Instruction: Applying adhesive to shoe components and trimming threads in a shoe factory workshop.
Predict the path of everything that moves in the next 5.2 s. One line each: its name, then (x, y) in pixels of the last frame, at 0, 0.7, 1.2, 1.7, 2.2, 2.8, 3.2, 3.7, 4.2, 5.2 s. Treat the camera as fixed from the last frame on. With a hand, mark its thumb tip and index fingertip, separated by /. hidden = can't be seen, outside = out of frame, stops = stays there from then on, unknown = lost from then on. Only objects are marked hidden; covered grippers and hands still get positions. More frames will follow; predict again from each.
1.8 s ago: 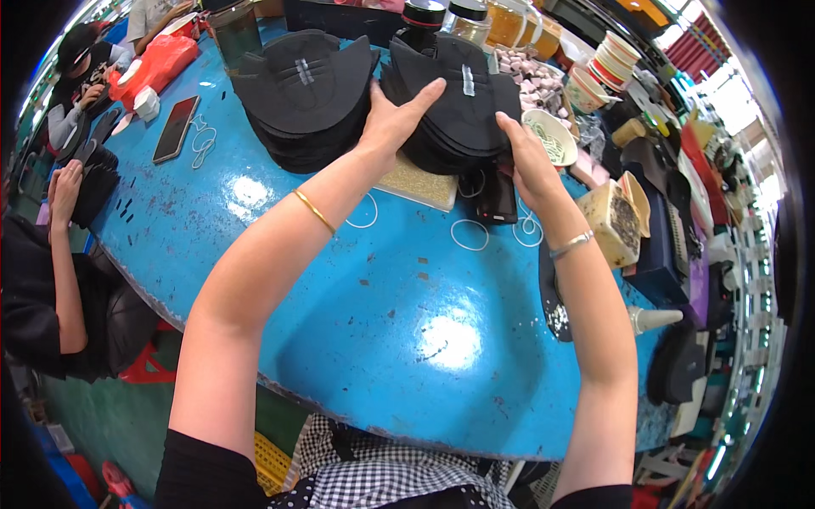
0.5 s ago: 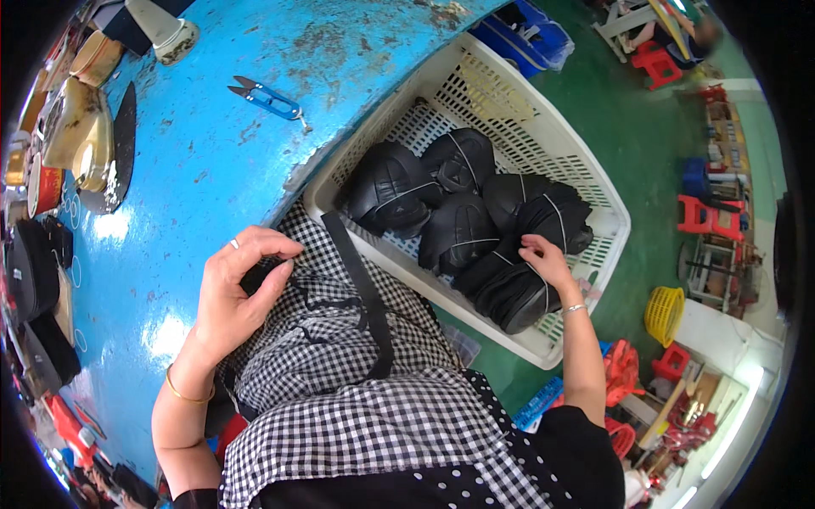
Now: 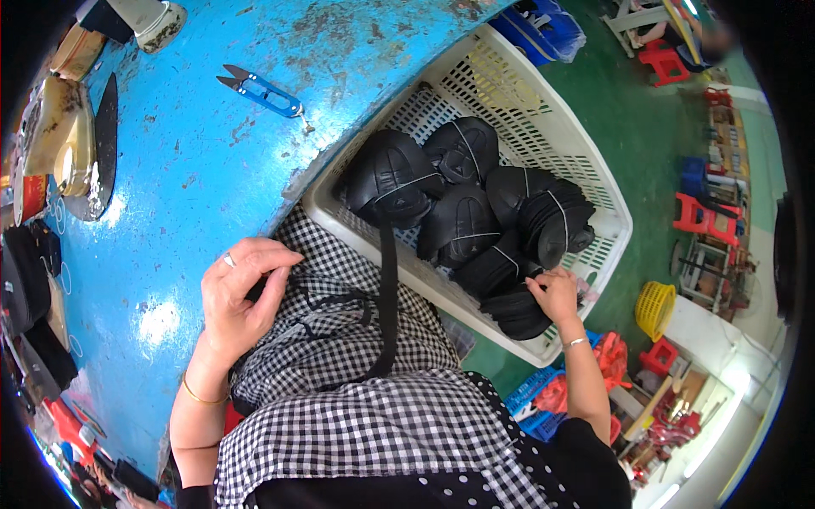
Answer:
tied bundle of black shoe uppers: (520, 309) (501, 295) (501, 295) (501, 295) (501, 295) (501, 295) (501, 295) (501, 295) (501, 295) hidden
thick stack of black shoe uppers: (392, 178) (386, 183) (391, 171) (395, 180) (384, 186) (389, 191) (379, 191) (388, 188) (521, 209) (89, 417)
white rubber band: (405, 186) (405, 186) (405, 186) (405, 186) (405, 186) (405, 186) (411, 201) (418, 221) (469, 269) (96, 361)
left hand: (280, 265)/(291, 258) (303, 280)/(312, 268) (288, 275)/(298, 270) (288, 275)/(301, 265) (287, 278)/(300, 267) (289, 278)/(303, 268) (287, 284)/(299, 274) (288, 269)/(297, 259) (290, 319)/(325, 250) (150, 415)/(133, 356)
right hand: (526, 282)/(534, 286) (431, 178)/(425, 188) (429, 185)/(457, 169) (391, 145)/(409, 155) (421, 212)/(416, 175) (400, 165)/(418, 161) (420, 213)/(422, 172) (446, 188)/(445, 167) (626, 227)/(608, 128) (185, 408)/(151, 232)

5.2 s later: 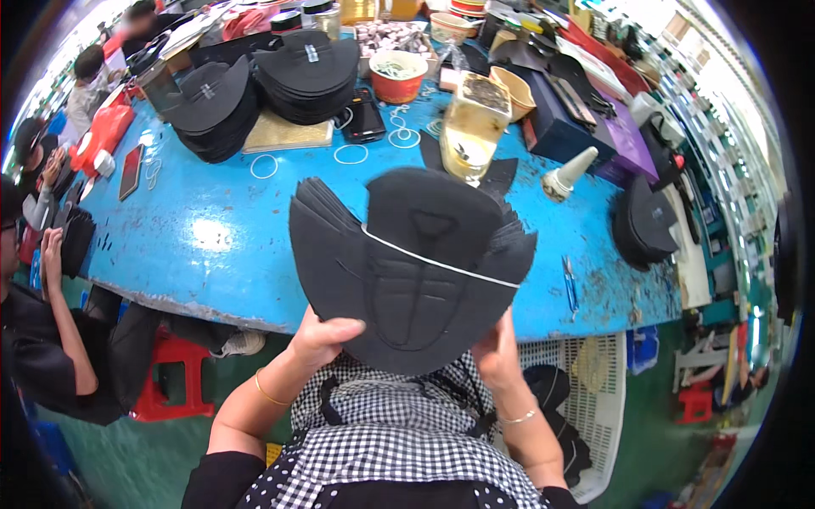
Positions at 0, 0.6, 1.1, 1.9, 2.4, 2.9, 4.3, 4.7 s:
thick stack of black shoe uppers: (410, 270) (416, 262) (326, 288) (350, 320) (315, 297) (340, 301) (414, 269) (397, 247)
white rubber band: (436, 265) (364, 264) (342, 276) (366, 296) (307, 208) (349, 181) hidden hidden
metal clip glue applicator: (463, 155) (463, 155) (463, 155) (463, 155) hidden hidden (479, 140) (487, 142)
black shoe upper piece: (410, 277) (357, 291) (316, 301) (341, 335) (289, 321) (352, 319) (428, 276) (410, 252)
left hand: (347, 320)/(371, 277) (357, 331)/(358, 278) (259, 306)/(302, 285) (275, 325)/(312, 300) (247, 313)/(294, 273) (280, 319)/(296, 270) (369, 275)/(341, 235) (403, 345)/(411, 292)
right hand: (483, 365)/(494, 271) (433, 330)/(438, 283) (434, 297)/(444, 248) (431, 247)/(437, 244) (347, 142)/(357, 145) (354, 131)/(361, 145) (485, 139)/(487, 136) (492, 143)/(495, 138)

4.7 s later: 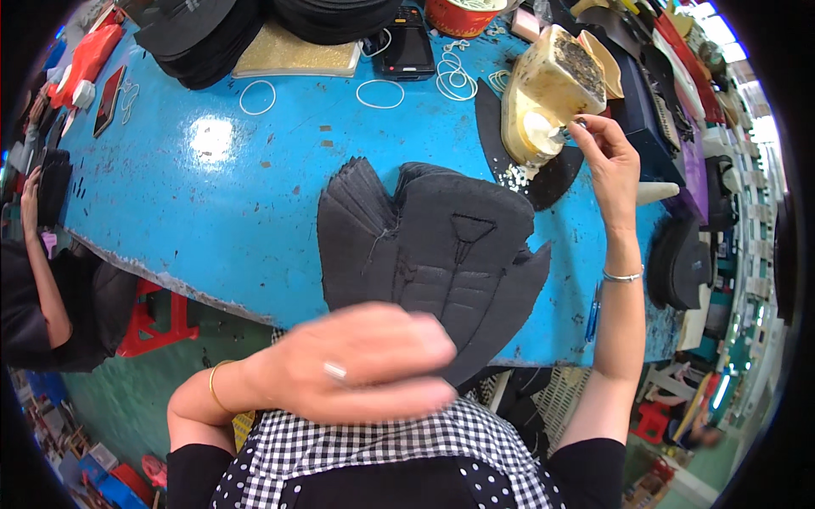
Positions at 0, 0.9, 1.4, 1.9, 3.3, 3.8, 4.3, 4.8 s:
metal clip glue applicator: (567, 129) (516, 292) (505, 268) (591, 274) (535, 293) (499, 270) (547, 291) (494, 270)
black shoe upper piece: (446, 280) (446, 280) (446, 280) (285, 235) (253, 287) stops
black shoe upper piece: hidden hidden hidden (434, 286) (246, 213) stops
black shoe upper piece: hidden hidden hidden hidden (438, 278) (438, 278) (255, 206) (247, 198)
left hand: (409, 392)/(436, 364) (425, 385)/(433, 359) (419, 385)/(424, 360) (288, 312)/(291, 303) (265, 289)/(263, 243) (401, 384)/(401, 362) (276, 294)/(269, 257) (399, 386)/(402, 361)
right hand: (569, 128)/(573, 121) (512, 308)/(535, 284) (474, 298)/(495, 283) (583, 299)/(604, 273) (514, 313)/(542, 295) (468, 294)/(485, 284) (528, 311)/(556, 292) (461, 291)/(477, 283)

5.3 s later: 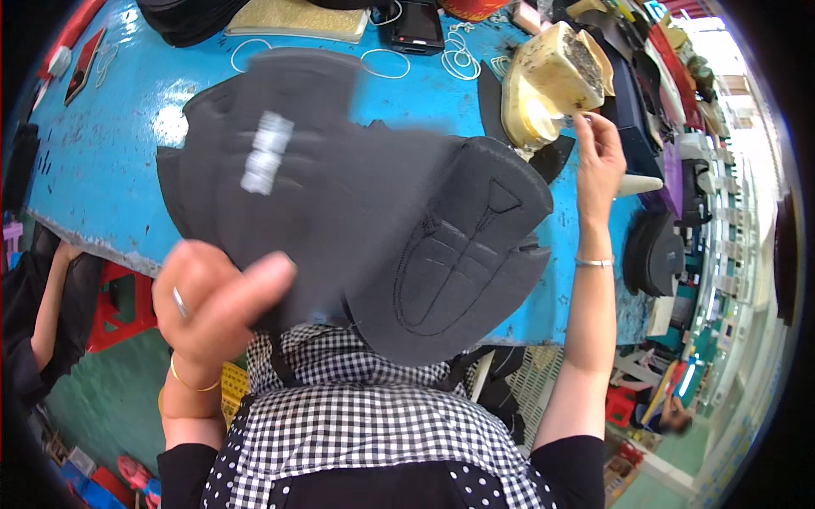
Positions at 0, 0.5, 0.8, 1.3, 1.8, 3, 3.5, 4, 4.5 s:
metal clip glue applicator: (569, 118) (595, 139) (489, 281) (478, 293) (503, 275) (488, 278) (464, 300) (515, 264) (475, 266)
black shoe upper piece: (287, 178) (232, 155) (232, 155) (232, 155) hidden hidden hidden hidden hidden
black shoe upper piece: hidden hidden hidden hidden hidden (443, 254) (443, 254) (263, 162) (254, 151)
left hand: (276, 285)/(299, 258) (415, 366)/(428, 341) (417, 368)/(425, 341) (409, 358)/(438, 336) (316, 310)/(315, 256) (331, 326)/(342, 277) (396, 370)/(411, 339) (292, 274)/(300, 225) (397, 369)/(410, 337)
right hand: (579, 117)/(581, 115) (612, 140)/(607, 136) (494, 287)/(513, 267) (477, 310)/(508, 286) (502, 289)/(529, 270) (483, 289)/(506, 270) (455, 309)/(477, 294) (519, 277)/(545, 259) (462, 282)/(484, 270)

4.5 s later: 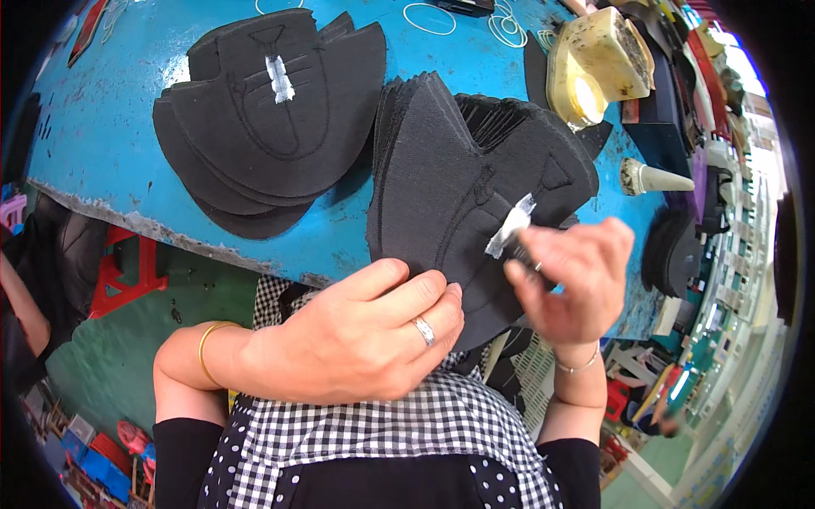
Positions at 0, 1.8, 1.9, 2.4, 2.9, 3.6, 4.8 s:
metal clip glue applicator: (522, 244) (586, 264) (648, 248) (541, 210) (624, 254) (512, 249) (609, 119)
black shoe upper piece: hidden (489, 235) (416, 200) (271, 100) (271, 100) hidden hidden
black shoe upper piece: hidden hidden hidden (484, 222) (411, 213) (278, 94) hidden
left hand: (425, 349)/(443, 316) (433, 336)/(456, 316) (364, 307)/(413, 303) (421, 345)/(446, 307) (370, 338)/(409, 314) (417, 329)/(439, 303) (439, 333)/(454, 310)
right hand: (504, 260)/(535, 250) (548, 283)/(578, 263) (656, 265)/(666, 248) (526, 223)/(553, 208) (627, 278)/(644, 259) (492, 261)/(519, 247) (619, 122)/(621, 117)

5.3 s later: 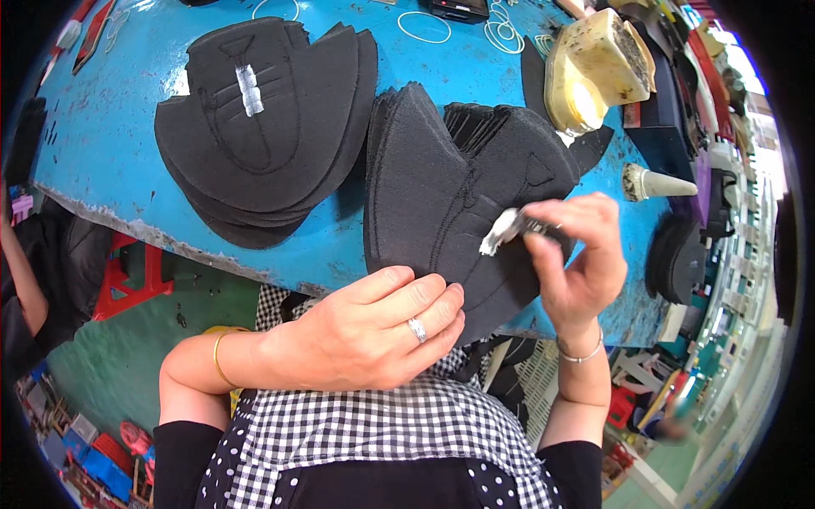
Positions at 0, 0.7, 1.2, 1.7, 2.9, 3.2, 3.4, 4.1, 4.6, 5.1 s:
metal clip glue applicator: (528, 225) (596, 232) (533, 200) (587, 239) (601, 107) (611, 122) (585, 211) (492, 269) (579, 240) (527, 209)
black shoe upper piece: (478, 227) (312, 140) (277, 110) hidden hidden hidden hidden hidden hidden hidden
black shoe upper piece: hidden (478, 228) (478, 228) (310, 141) (260, 106) (260, 106) (260, 106) (260, 106) hidden hidden
black shoe upper piece: hidden hidden hidden (485, 231) (434, 228) (470, 232) (468, 235) (471, 233) (277, 127) (261, 107)
left hand: (437, 346)/(447, 317) (299, 261)/(329, 227) (423, 345)/(438, 315) (304, 271)/(336, 246) (377, 365)/(434, 379) (425, 329)/(463, 312) (431, 335)/(452, 322) (428, 341)/(447, 323) (295, 241)/(328, 210) (426, 347)/(440, 316)
right hand: (519, 235)/(544, 217) (610, 243)/(624, 228) (519, 212)/(546, 198) (591, 253)/(612, 236) (608, 104)/(611, 104) (627, 123)/(632, 119) (591, 207)/(602, 195) (485, 281)/(506, 257) (590, 249)/(607, 229) (512, 223)/(536, 202)

